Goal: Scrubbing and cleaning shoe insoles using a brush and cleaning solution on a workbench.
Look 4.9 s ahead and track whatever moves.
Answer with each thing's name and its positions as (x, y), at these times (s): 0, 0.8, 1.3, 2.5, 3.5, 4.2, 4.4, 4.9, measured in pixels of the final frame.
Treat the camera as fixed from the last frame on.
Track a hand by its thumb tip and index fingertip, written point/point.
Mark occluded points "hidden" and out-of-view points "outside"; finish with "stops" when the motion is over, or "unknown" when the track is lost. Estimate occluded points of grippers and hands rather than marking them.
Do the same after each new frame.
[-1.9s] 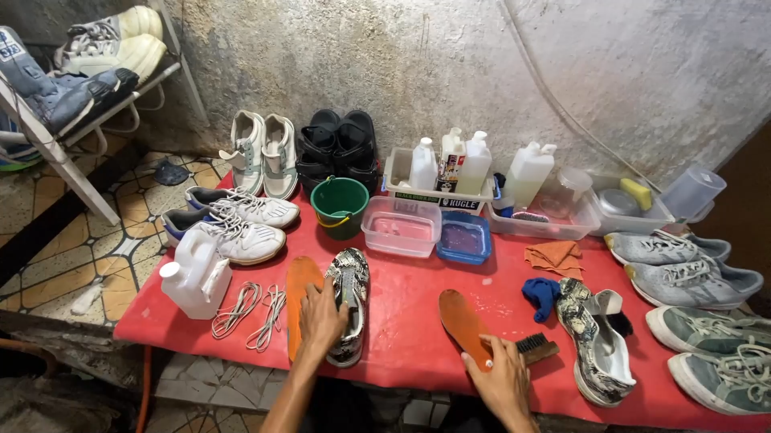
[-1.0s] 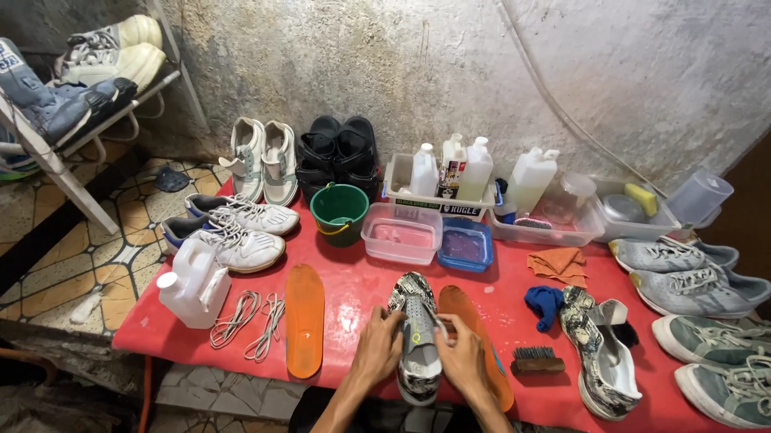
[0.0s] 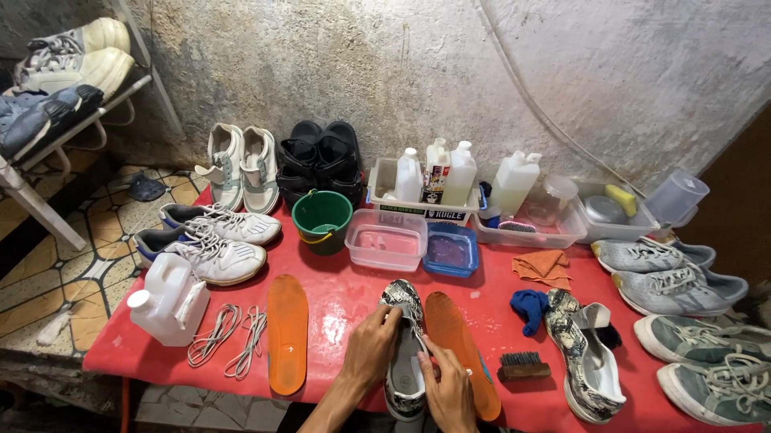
orange insole with blue underside: (461, 352) (461, 333) (454, 351) (461, 359) (425, 404) (429, 395) (423, 380) (422, 380)
left hand: (395, 321)/(399, 309) (396, 351)/(399, 331) (391, 352)/(394, 331) (393, 352)/(396, 331) (384, 309)/(387, 312) (373, 314)/(378, 310) stops
right hand: (420, 355)/(423, 336) (446, 368)/(475, 358) (435, 385)/(496, 371) (442, 394)/(484, 374) (444, 425)/(453, 431) (447, 402)/(453, 406) (446, 400)/(438, 392) (419, 392)/(421, 387)

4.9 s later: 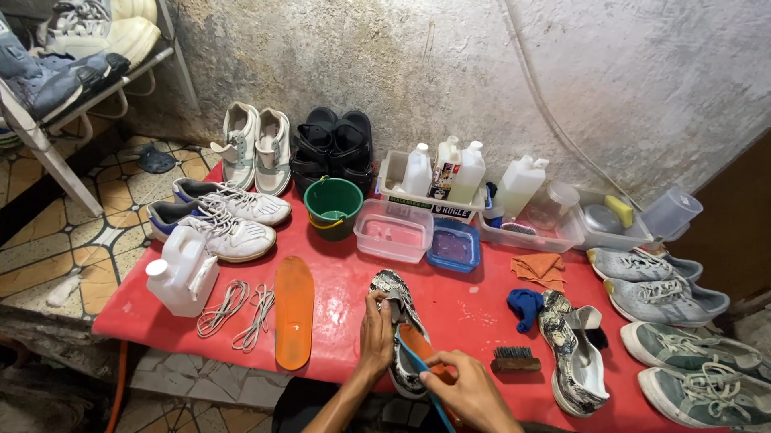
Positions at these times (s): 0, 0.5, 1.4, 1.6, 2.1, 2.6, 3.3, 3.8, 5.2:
orange insole with blue underside: (426, 364) (422, 367) (408, 372) (406, 373) (403, 356) (407, 350) (406, 341) (404, 333) hidden
left hand: (384, 302)/(388, 300) (393, 298)/(399, 304) (393, 296)/(399, 298) (387, 295)/(393, 296) (391, 296)/(396, 297) (394, 298)/(402, 293) (400, 300)/(407, 299) (394, 301)/(400, 297) (391, 328)/(402, 310)
right hand: (422, 375)/(423, 371) (428, 370)/(437, 369) (399, 304)/(399, 319) (396, 337)/(404, 333) (407, 327)/(404, 317) (420, 343)/(406, 338) (425, 358)/(416, 366) (410, 344)/(411, 349) (400, 349)/(401, 352)

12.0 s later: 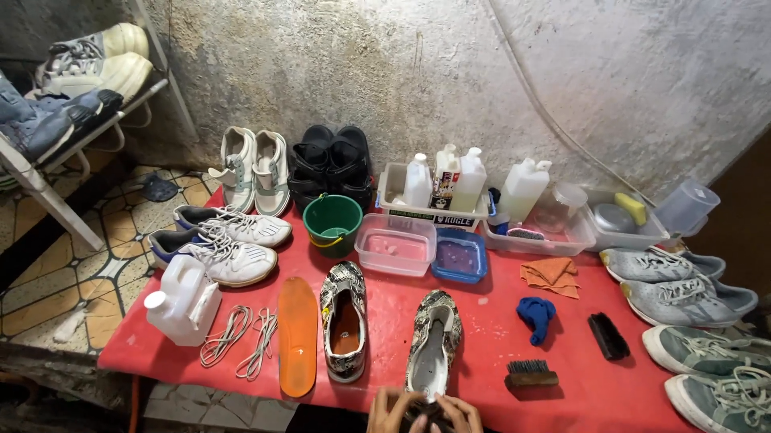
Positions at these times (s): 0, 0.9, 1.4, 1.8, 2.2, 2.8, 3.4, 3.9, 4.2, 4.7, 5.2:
black-and-white patterned sneaker with yellow sole: (434, 351) (440, 375) (464, 399) (472, 400) (469, 392) (454, 368) (458, 359) (455, 392) (439, 426) (443, 420) (455, 412)
left hand: (428, 412)/(426, 398) (398, 404)/(414, 357) (429, 395)/(433, 367) (438, 417)/(439, 409) outside/(419, 378) (394, 383)/(431, 393) (415, 390)/(399, 340) (408, 432)/(395, 373) outside/(399, 368) outside/(412, 389) outside/(412, 402)
right hand: (433, 419)/(436, 398) (474, 388)/(486, 365) unknown

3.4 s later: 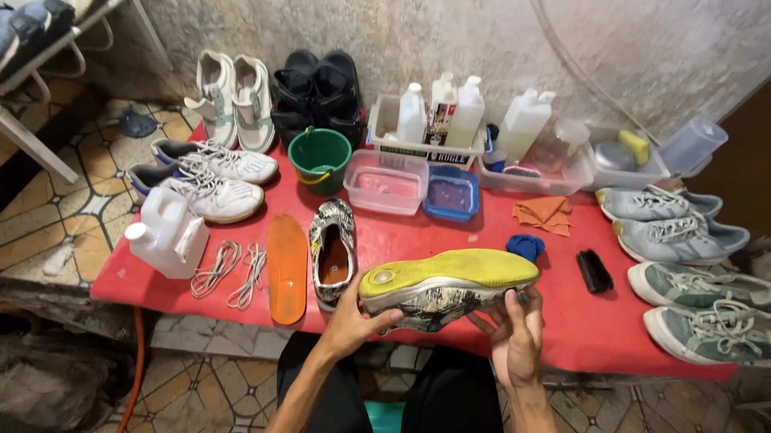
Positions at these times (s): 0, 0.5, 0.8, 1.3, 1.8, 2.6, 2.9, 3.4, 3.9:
black-and-white patterned sneaker with yellow sole: (446, 287) (441, 318) (426, 350) (429, 344) (441, 337) (632, 387) outside outside outside
left hand: (401, 315)/(388, 270) (394, 353)/(383, 300) (399, 361)/(387, 296) (407, 400)/(400, 316) (411, 387)/(401, 328) (645, 388)/(667, 294) outside outside outside
right hand: (510, 297)/(516, 284) (492, 316)/(492, 294) (455, 335)/(466, 317) (446, 340)/(464, 314) (472, 333)/(479, 308) outside/(651, 363) outside outside outside

